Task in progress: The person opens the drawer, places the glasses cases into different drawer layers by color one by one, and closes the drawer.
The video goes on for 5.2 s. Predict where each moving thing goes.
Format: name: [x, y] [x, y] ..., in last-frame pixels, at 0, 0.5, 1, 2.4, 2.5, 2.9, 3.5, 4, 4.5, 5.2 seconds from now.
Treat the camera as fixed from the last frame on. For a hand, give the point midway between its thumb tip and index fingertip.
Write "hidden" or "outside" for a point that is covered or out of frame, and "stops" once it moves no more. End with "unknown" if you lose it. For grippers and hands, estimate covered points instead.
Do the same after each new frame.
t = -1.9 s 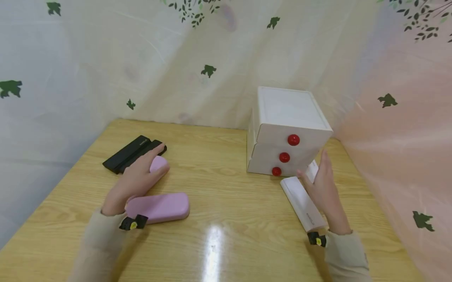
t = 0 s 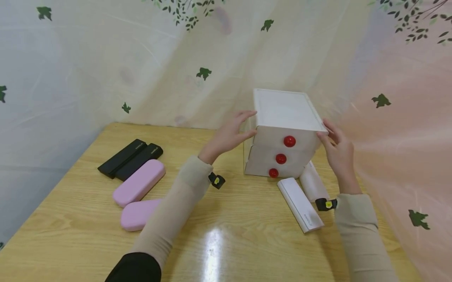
white three-drawer cabinet: [282, 131] [282, 131] [271, 131] [235, 131] stops
white drawer with red knob: [290, 140] [289, 141] [276, 140] [237, 138] stops
left hand: [258, 122] [260, 126] [248, 127] [207, 125] [206, 125] [206, 124] [206, 125] [202, 129] [202, 132] [218, 145]
right hand: [321, 125] [320, 126] [307, 127] [267, 123] [267, 123] [266, 123] [266, 124] stops

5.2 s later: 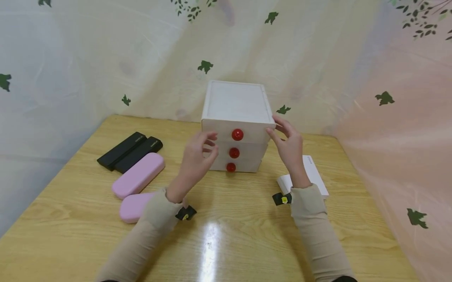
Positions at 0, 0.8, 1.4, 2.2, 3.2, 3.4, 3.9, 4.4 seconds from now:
left hand: [218, 140] [233, 140] [238, 139] [241, 137] [239, 137] [238, 138] [238, 141] [238, 146]

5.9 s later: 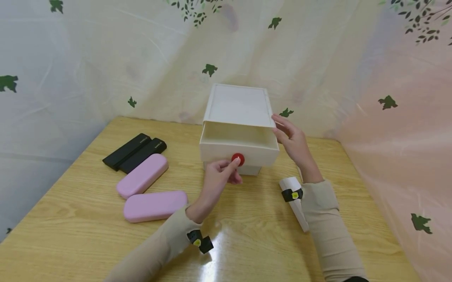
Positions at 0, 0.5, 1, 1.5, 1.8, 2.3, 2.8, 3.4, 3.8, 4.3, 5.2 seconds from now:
white drawer with red knob: [238, 155] [238, 160] [238, 163] [238, 168] [238, 171] [238, 174] [239, 178] stops
left hand: [240, 165] [240, 171] [238, 176] [239, 181] [240, 184] [241, 188] [242, 191] [240, 192] [238, 192] [227, 191] [194, 189]

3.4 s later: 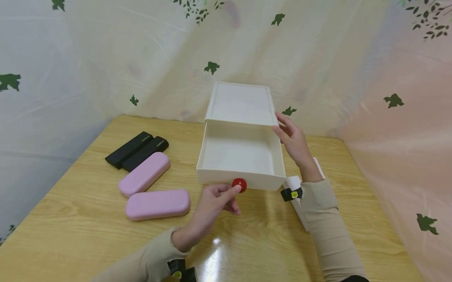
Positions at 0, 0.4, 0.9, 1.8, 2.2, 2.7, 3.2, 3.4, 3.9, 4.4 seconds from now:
left hand: [242, 191] [240, 191] [228, 190] [195, 187] [187, 194] [180, 198] [175, 200] [176, 202] [172, 206] [168, 206]

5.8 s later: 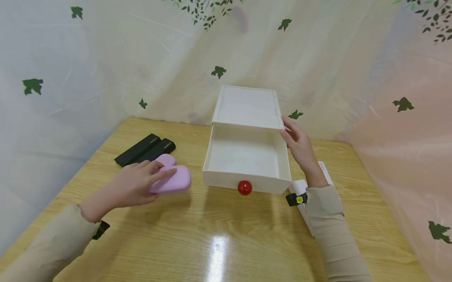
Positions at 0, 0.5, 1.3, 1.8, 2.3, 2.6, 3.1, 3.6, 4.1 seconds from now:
pink glasses case: [160, 180] [160, 163] [166, 139] [179, 132] [205, 130] [215, 127] [234, 129] [250, 131] [262, 143]
left hand: [166, 182] [168, 165] [172, 142] [184, 134] [209, 132] [219, 129] [236, 132] [250, 135] [263, 145]

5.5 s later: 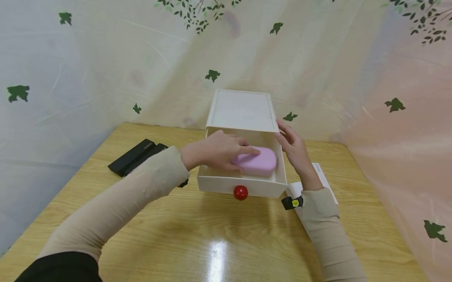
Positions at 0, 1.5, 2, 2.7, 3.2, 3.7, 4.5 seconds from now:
pink glasses case: [246, 160] [247, 153] [247, 147] [245, 143] stops
left hand: [251, 162] [248, 156] [249, 148] [249, 142] [248, 141] [245, 147] [225, 142]

